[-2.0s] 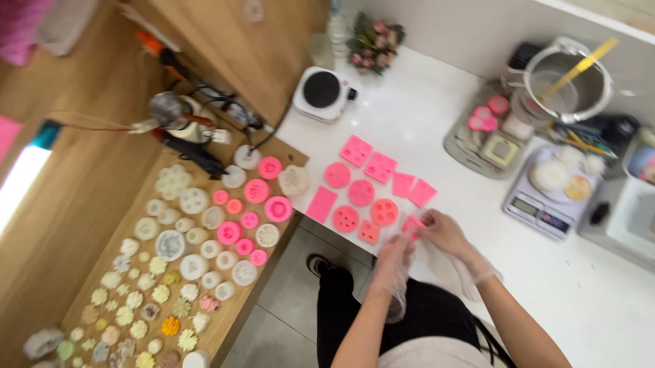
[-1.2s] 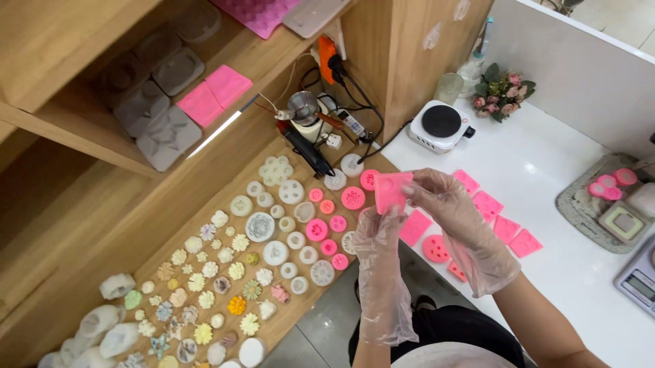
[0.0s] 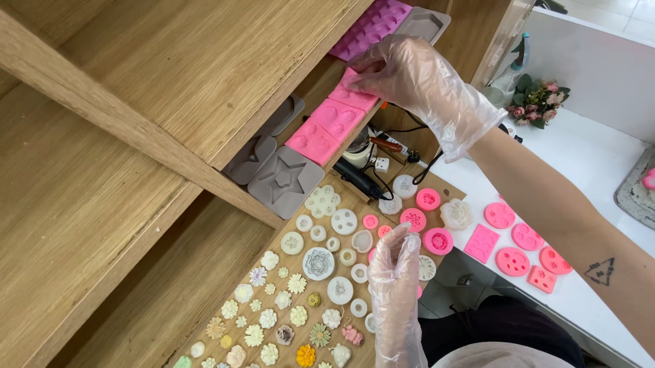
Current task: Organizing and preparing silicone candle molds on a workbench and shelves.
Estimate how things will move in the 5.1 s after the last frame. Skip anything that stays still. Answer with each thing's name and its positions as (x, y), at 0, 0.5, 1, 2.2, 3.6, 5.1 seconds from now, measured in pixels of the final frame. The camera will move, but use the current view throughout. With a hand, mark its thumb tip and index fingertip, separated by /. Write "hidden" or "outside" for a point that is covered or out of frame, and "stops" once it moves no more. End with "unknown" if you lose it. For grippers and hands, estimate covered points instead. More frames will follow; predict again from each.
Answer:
pink trapezoid silicone mold: (312, 142) (312, 142) (312, 142) (312, 142) (312, 142) (213, 52)
pink trapezoid silicone mold: (355, 91) (371, 85) stops
left hand: (413, 241)/(407, 227) (432, 236)/(426, 225) (511, 236)/(501, 229) outside/(646, 272) (458, 317)/(449, 306) (444, 278)/(435, 269)
right hand: (354, 89)/(358, 64) (447, 50)/(444, 39) (624, 136)/(611, 136) (574, 228)/(578, 205) (407, 174)/(376, 98) (341, 117)/outside

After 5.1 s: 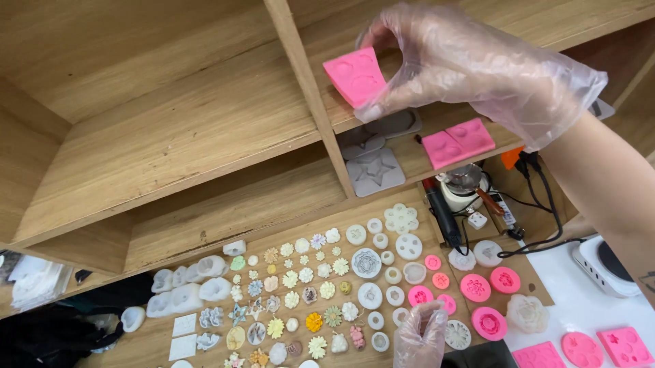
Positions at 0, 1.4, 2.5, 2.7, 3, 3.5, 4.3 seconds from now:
pink trapezoid silicone mold: (355, 77) (339, 95) (348, 98) stops
pink trapezoid silicone mold: (443, 148) (443, 148) (445, 157) (447, 162) (443, 176) (394, 84) (399, 84)
left hand: (442, 316)/(441, 307) (420, 341)/(418, 330) (442, 341)/(441, 329) (439, 340)/(437, 330) (435, 337)/(431, 328) (431, 339)/(427, 328) (433, 347)/(431, 339)
right hand: (367, 117)/(361, 61) (350, 127)/(352, 66) (455, 186)/(428, 130) (450, 181)/(444, 133) (450, 199)/(421, 145) (399, 119)/(382, 53) (405, 120)/(376, 54)

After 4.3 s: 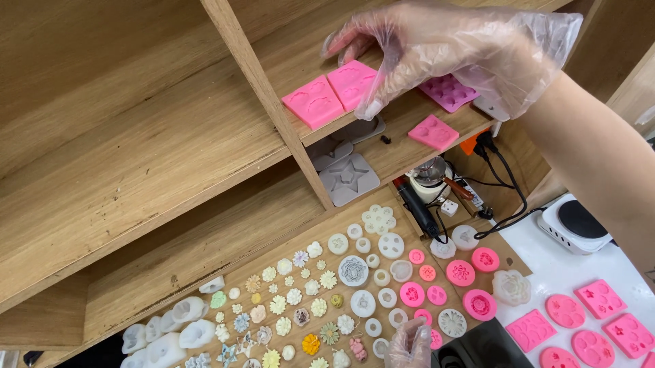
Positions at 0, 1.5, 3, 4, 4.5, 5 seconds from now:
pink trapezoid silicone mold: (354, 84) (335, 90) stops
pink trapezoid silicone mold: (434, 133) (430, 138) (392, 50) (360, 74) (383, 72) (383, 72)
left hand: (426, 331)/(423, 323) (433, 224)/(422, 206) (366, 121)/(361, 78) (354, 125)/(339, 92) (432, 201)/(398, 169) outside/(602, 365)
right hand: (369, 118)/(330, 57) (438, 160)/(427, 124) (403, 88)/(376, 49) (381, 110)/(357, 61) (537, 170)/(520, 115) outside

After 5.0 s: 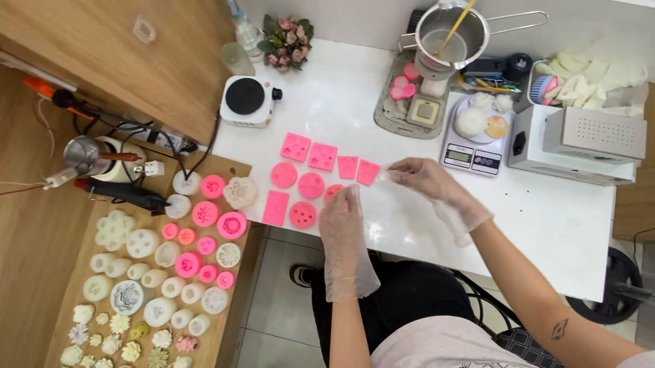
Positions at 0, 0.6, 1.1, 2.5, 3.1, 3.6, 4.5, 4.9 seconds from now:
pink trapezoid silicone mold: (367, 173) (383, 150) (387, 141) (135, 300) outside outside outside outside
left hand: (356, 191)/(351, 192) (370, 158)/(355, 157) (378, 148)/(379, 151) (158, 321)/(178, 268) outside outside outside outside
right hand: (393, 179)/(390, 172) (380, 158)/(391, 143) (391, 146)/(391, 147) (179, 305)/(128, 254) unknown

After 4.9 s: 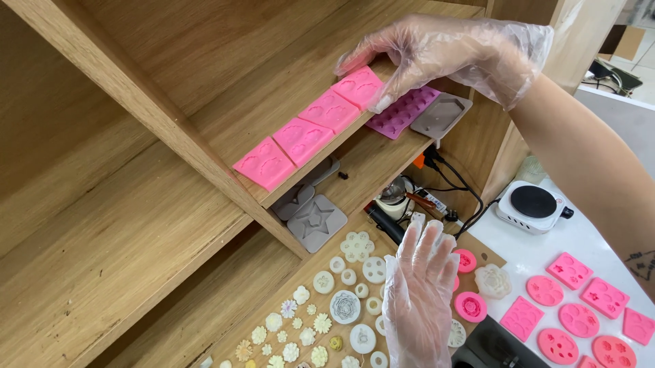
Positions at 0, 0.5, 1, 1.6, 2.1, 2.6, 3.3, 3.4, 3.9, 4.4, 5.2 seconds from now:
pink trapezoid silicone mold: (359, 88) (377, 63) (370, 77) (374, 83) (381, 85) (384, 81) hidden hidden hidden hidden (342, 96)
pink trapezoid silicone mold: (638, 326) (638, 326) (638, 326) (638, 326) (638, 326) (638, 326) (638, 326) (638, 326) (638, 326) (648, 305) outside
left hand: (389, 260)/(414, 228) (389, 275)/(418, 246) (408, 270)/(431, 241) (431, 258)/(440, 229) (446, 247)/(456, 222) (443, 268)/(452, 243) (497, 362)/(512, 335) outside/(526, 356) outside (571, 341)/(571, 333) (581, 327)/(569, 318)
right hand: (380, 107)/(345, 72) (375, 76)/(385, 44) (393, 88)/(374, 43) (398, 101)/(375, 65) (412, 109)/(383, 62) (412, 108)/(383, 60) (507, 342)/(497, 321) outside (596, 344)/(595, 333) (578, 304)/(596, 284) (612, 305)/(599, 306)

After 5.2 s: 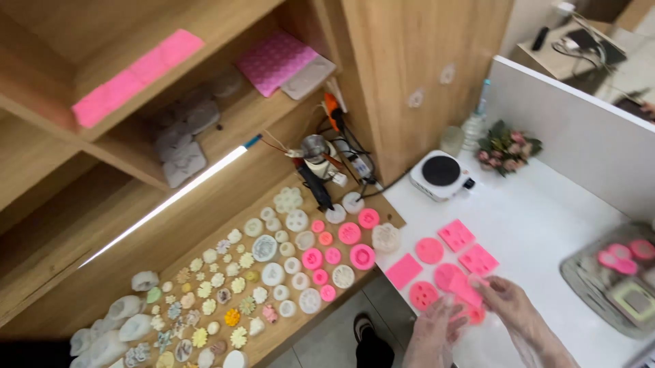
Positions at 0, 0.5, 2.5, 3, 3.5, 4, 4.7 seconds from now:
pink trapezoid silicone mold: (466, 289) (283, 283) (162, 44) (168, 60) (171, 69) (167, 70) (170, 41)
left hand: (443, 303)/(443, 296) (348, 274)/(351, 269) unknown
right hand: (479, 288)/(476, 288) (359, 307)/(357, 251) (204, 76)/(173, 49) (210, 82)/(178, 55) (203, 88)/(171, 61) (189, 84)/(158, 50) (163, 57)/(177, 31)

